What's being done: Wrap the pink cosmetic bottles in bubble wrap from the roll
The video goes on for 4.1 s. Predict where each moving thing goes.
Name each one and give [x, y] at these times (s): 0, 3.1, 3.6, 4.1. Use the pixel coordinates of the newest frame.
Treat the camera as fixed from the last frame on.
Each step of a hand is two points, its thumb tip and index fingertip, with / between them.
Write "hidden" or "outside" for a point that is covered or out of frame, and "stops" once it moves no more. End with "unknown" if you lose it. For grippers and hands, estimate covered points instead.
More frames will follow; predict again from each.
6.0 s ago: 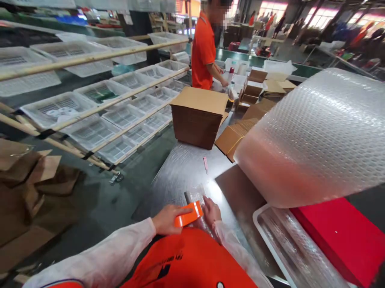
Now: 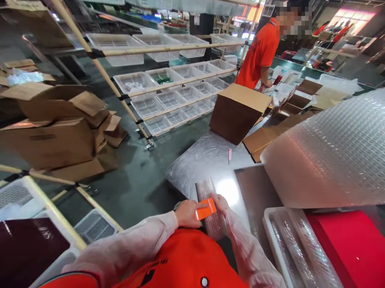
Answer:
bubble-wrapped bundle: [211, 208] [328, 271] [335, 267] [335, 263]
orange tape dispenser: [204, 210] hidden hidden [215, 169]
right hand: [212, 193]/[212, 201] [303, 270]/[317, 258] [325, 282]/[359, 286] outside/[352, 285]

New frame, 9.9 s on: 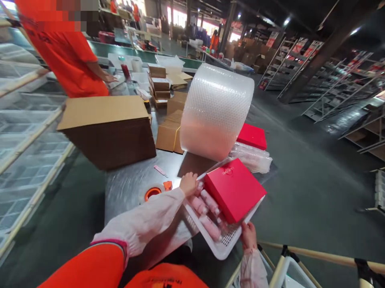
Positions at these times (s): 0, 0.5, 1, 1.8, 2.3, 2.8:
white plastic basket: [223, 212] [221, 203] stops
pink cosmetic bottle: [198, 188] [196, 184] [166, 151] stops
pink cosmetic bottle: [210, 202] [210, 201] [194, 185] [172, 162] stops
pink cosmetic bottle: [198, 204] [201, 204] [201, 204] [200, 192] [183, 161] [163, 160]
pink cosmetic bottle: [211, 228] [205, 220] [205, 213] [204, 202] [204, 179] [180, 169]
left hand: [198, 184]/[198, 182] [196, 187]/[198, 177] [172, 152]/[168, 146] [203, 188]/[206, 181] [184, 164]/[190, 160] [165, 163]/[170, 162]

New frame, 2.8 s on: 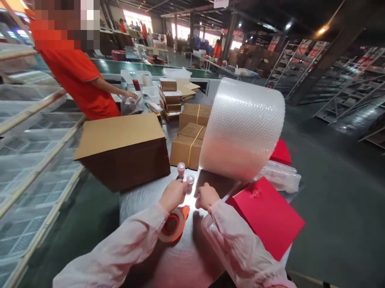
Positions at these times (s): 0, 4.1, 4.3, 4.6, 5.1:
pink cosmetic bottle: [180, 184] [177, 175] stops
pink cosmetic bottle: [199, 194] [182, 182] stops
pink cosmetic bottle: hidden hidden [222, 232] [156, 197] [158, 186]
pink cosmetic bottle: hidden [250, 260] [251, 262] [199, 201] [192, 190]
right hand: [200, 200]/[198, 194] outside/[258, 269] [252, 273]/[251, 254] [200, 206]/[203, 198] [190, 196]/[192, 183]

